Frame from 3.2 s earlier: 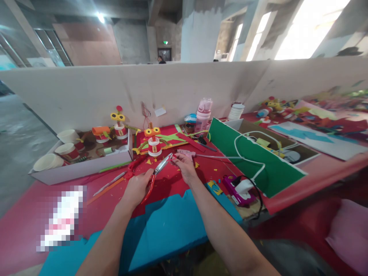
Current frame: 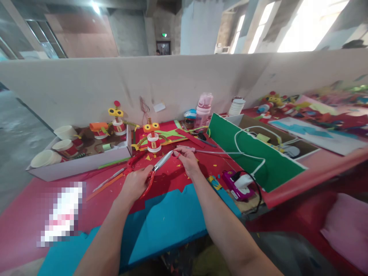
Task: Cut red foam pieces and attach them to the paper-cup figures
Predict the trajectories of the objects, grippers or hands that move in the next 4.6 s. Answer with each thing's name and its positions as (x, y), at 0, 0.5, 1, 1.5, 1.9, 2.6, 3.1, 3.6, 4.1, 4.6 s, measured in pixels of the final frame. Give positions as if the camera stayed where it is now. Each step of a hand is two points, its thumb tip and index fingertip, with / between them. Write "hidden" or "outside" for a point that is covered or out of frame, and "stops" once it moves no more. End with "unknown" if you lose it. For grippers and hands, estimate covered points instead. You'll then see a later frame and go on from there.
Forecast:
scissors with red and yellow handles: (155, 169) (155, 168) (155, 168) (155, 168) (155, 168) (155, 169) (154, 169) (152, 177) (149, 182) (149, 182)
small red foam piece: (173, 153) (173, 152) (173, 153) (173, 153) (173, 154) (174, 154) (173, 153) (177, 150) (164, 158) (162, 161)
left hand: (149, 176)/(153, 170) (149, 176)/(153, 170) (149, 177)/(153, 170) (148, 177)/(153, 170) (149, 178)/(153, 172) (149, 177)/(153, 173) (148, 177)/(152, 174) (146, 183)/(152, 177) (151, 166)/(152, 164) (143, 175)/(145, 173)
right hand: (174, 151)/(174, 151) (173, 153)/(173, 152) (173, 153)/(172, 153) (173, 154)/(172, 153) (172, 154)/(172, 154) (172, 155)/(172, 154) (174, 153)/(174, 152) (179, 149)/(183, 147) (164, 159)/(167, 156) (160, 161)/(163, 160)

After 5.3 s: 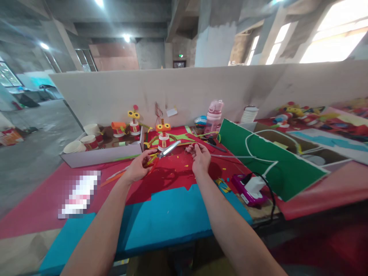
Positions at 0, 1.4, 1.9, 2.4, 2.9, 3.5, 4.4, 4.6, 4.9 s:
scissors with red and yellow handles: (160, 155) (159, 160) (159, 161) (159, 161) (159, 160) (154, 158) (157, 173) stops
small red foam piece: (191, 147) (176, 153) (176, 153) (176, 153) (176, 153) (179, 150) (181, 150) (179, 152) (170, 158)
left hand: (153, 168)/(156, 152) (151, 168)/(160, 156) (154, 168)/(161, 156) (154, 169)/(160, 157) (153, 168)/(161, 157) (148, 166)/(155, 157) (152, 175)/(156, 171) (153, 167)/(152, 169) (160, 159)/(159, 157)
right hand: (196, 143)/(197, 144) (174, 152)/(174, 153) (174, 153)/(173, 154) (174, 153)/(174, 155) (174, 153)/(174, 154) (179, 150)/(180, 148) (181, 150)/(185, 149) (179, 151)/(181, 150) (170, 157)/(174, 156)

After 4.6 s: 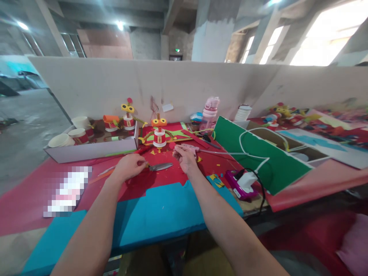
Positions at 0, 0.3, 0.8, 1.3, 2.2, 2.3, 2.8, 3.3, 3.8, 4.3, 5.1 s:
scissors with red and yellow handles: (151, 168) (151, 168) (151, 168) (151, 168) (152, 156) (152, 156) (153, 157) (153, 157) (153, 157) (153, 158) (150, 151)
small red foam piece: (174, 147) (165, 154) (159, 156) (167, 152) (172, 146) (172, 145) (172, 148) (172, 148) (171, 149) (171, 149) (175, 147)
left hand: (147, 163)/(147, 165) (155, 155)/(154, 153) (161, 158)/(157, 161) (135, 175)/(145, 164) (147, 163)/(152, 151) (147, 164)/(153, 151) (146, 165)/(154, 154) (147, 165)/(154, 153) (149, 166)/(154, 155) (148, 166)/(155, 155) (144, 160)/(149, 151)
right hand: (174, 146)/(177, 146) (166, 152)/(169, 152) (159, 158)/(161, 155) (167, 149)/(170, 151) (173, 145)/(173, 146) (172, 146)/(173, 146) (171, 147)/(172, 147) (170, 148)/(170, 149) (170, 148)/(170, 150) (170, 148)/(170, 149) (174, 147)/(179, 146)

